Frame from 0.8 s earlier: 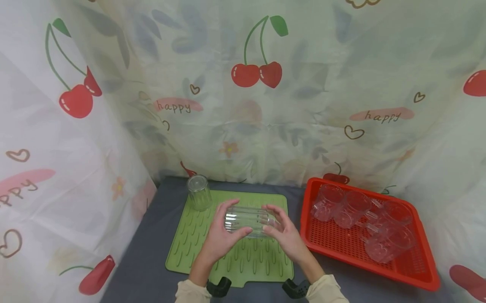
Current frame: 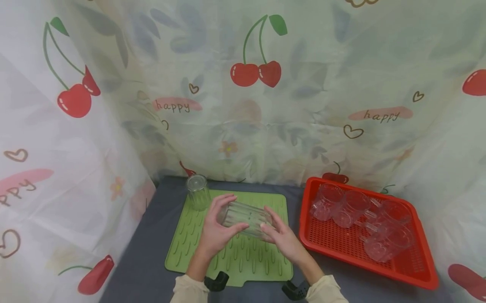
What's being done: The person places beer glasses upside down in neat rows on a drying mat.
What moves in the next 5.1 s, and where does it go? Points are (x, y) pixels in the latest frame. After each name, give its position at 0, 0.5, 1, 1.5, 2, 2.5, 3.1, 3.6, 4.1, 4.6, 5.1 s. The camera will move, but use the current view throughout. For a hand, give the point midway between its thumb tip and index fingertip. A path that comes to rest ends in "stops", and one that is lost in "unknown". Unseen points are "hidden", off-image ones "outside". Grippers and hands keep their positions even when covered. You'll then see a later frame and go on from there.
clear ribbed beer glass: (248, 221) (245, 217) (240, 209) (236, 203) (234, 199) stops
left hand: (242, 209) (243, 204) (241, 198) (241, 195) (241, 190) (242, 187) (242, 190) (246, 190) (248, 189) (247, 188) (244, 191)
right hand: (262, 212) (268, 214) (276, 213) (287, 209) (293, 209) (302, 208) (312, 204) (317, 200) (316, 198) (317, 197) (320, 194)

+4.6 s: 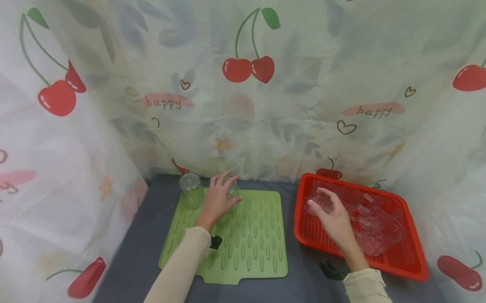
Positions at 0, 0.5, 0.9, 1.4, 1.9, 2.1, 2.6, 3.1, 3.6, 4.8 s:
left hand: (241, 186) (238, 189) (230, 193) (213, 198) (195, 205) (192, 209) (188, 215) (188, 220) unknown
right hand: (311, 194) (314, 191) (316, 188) (319, 186) (321, 184) (320, 184) (317, 182) (317, 185) (314, 188) (315, 189)

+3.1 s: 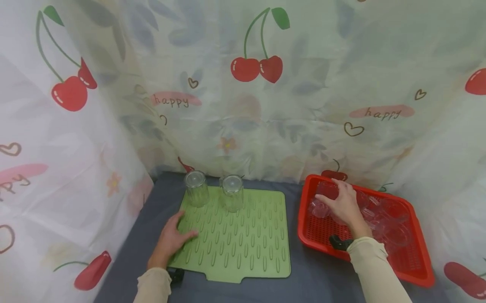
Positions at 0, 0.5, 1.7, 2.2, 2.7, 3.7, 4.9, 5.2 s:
clear ribbed beer glass: (324, 199) (324, 199) (324, 201) (324, 200) (326, 196) (321, 191) (297, 191) (291, 192)
right hand: (322, 187) (319, 189) (320, 191) (322, 187) (326, 182) (328, 180) (312, 182) (308, 183)

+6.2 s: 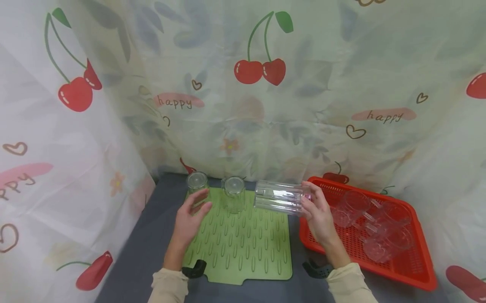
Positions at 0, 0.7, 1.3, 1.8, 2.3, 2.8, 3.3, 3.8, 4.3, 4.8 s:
clear ribbed beer glass: (283, 199) (273, 204) (267, 208) (264, 213) (263, 217) (261, 215) (263, 212) (265, 208) (270, 199) (272, 196)
left hand: (211, 195) (232, 194) (247, 194) (247, 193) (250, 198) (252, 196) (262, 199) (271, 196) (279, 188) (281, 185)
right hand: (299, 188) (288, 196) (282, 201) (279, 205) (277, 210) (275, 214) (278, 210) (295, 210) (307, 213) (319, 210)

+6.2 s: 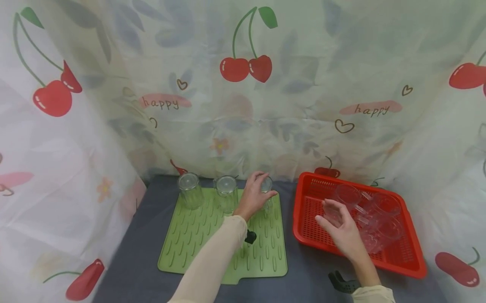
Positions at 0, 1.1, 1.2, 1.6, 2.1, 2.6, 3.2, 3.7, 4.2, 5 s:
left hand: (272, 182) (273, 180) (273, 180) (274, 180) (267, 187) (248, 198) (214, 208) (190, 213) (189, 218) (197, 227)
right hand: (318, 206) (336, 193) stops

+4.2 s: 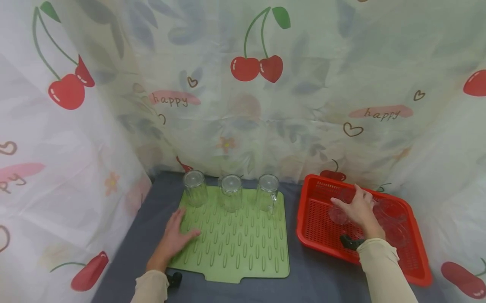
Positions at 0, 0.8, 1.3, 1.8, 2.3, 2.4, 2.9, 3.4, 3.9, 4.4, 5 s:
clear ribbed beer glass: (344, 206) (342, 207) (341, 206) (341, 203) (341, 199) (340, 199) (330, 198) (313, 196) (302, 197) (289, 204) (280, 210)
left hand: (194, 215) (201, 225) stops
right hand: (341, 190) (341, 193) (340, 192) (341, 189) (342, 186) (343, 186) (337, 186) (327, 185) (314, 186) (303, 195) (295, 201)

